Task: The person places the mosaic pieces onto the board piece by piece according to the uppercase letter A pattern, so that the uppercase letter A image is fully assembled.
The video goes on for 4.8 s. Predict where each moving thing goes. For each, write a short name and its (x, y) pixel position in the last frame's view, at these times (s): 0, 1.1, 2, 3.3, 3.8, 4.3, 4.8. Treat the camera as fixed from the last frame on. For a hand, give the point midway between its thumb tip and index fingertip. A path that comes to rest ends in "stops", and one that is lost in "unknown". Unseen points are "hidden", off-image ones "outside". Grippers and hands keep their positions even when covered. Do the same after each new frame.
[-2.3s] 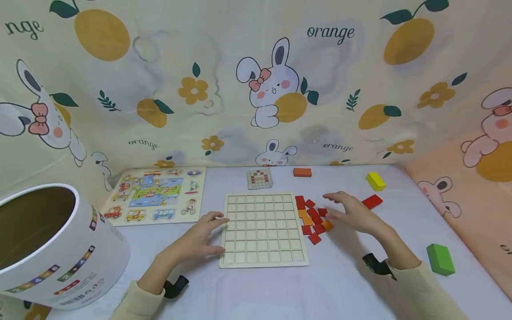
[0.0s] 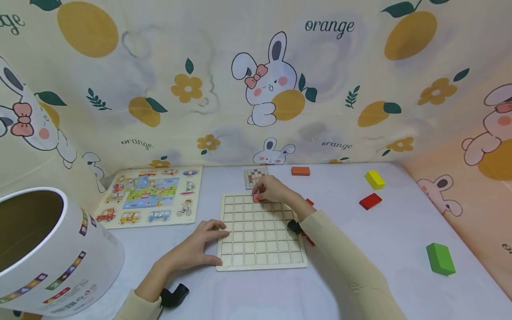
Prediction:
red square tile: (309, 203) (309, 203) (309, 204) (248, 206) stops
right hand: (259, 196) (311, 203) (312, 204) (250, 204) (256, 200) (285, 193) (302, 198)

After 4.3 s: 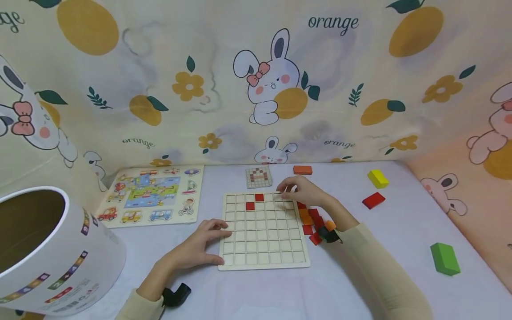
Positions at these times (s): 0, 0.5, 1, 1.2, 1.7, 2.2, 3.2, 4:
red square tile: (300, 198) (300, 198) (298, 195) (288, 193) (270, 204) stops
right hand: (287, 192) (304, 197) (300, 194) (292, 193) (274, 201) (272, 203) (320, 220) (323, 231)

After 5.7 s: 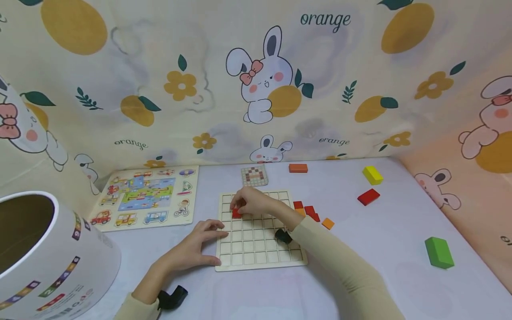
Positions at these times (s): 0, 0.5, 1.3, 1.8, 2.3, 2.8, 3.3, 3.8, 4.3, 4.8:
red square tile: (314, 217) (314, 217) (314, 217) (314, 218) (314, 219) (279, 209) (236, 219) (236, 225) stops
right hand: (239, 211) (239, 213) (314, 209) (316, 217) (318, 219) (281, 208) (239, 220) (239, 224) (246, 216) (305, 203)

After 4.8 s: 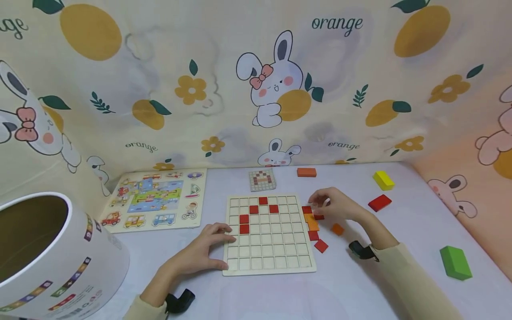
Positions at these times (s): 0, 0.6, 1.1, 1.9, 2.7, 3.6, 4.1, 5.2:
red square tile: (318, 216) (318, 215) (319, 216) (246, 235) (244, 240) stops
red square tile: (321, 246) (321, 246) (321, 246) (321, 246) (321, 246) (321, 246) (321, 246) (289, 218)
right hand: (314, 208) (320, 214) (319, 216) (250, 235) (247, 237) (299, 227) (322, 246) (295, 217)

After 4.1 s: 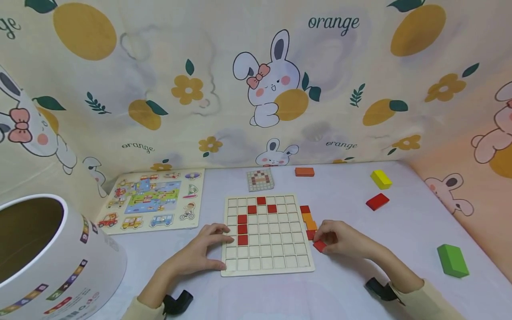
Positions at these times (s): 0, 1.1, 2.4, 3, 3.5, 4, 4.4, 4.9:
red square tile: (319, 245) (287, 218) (283, 217) stops
red square tile: (310, 235) (310, 235) (310, 235) (314, 238) (316, 241) (293, 227) (286, 226) (285, 227)
right hand: (320, 246) (293, 216) (293, 215) (317, 236) (317, 240) (296, 224) (289, 223) (288, 224)

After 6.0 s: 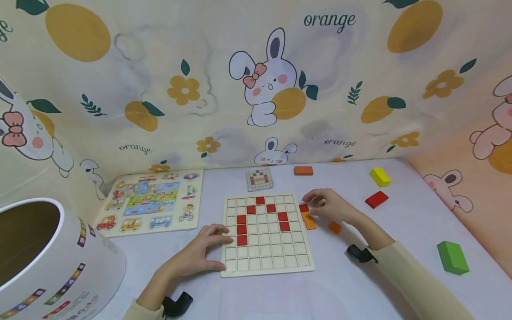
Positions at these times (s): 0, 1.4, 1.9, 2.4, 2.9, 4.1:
red square tile: (304, 208) (291, 232) (286, 237) stops
right hand: (310, 206) (294, 227) (291, 234) (290, 236) (309, 222) (300, 219)

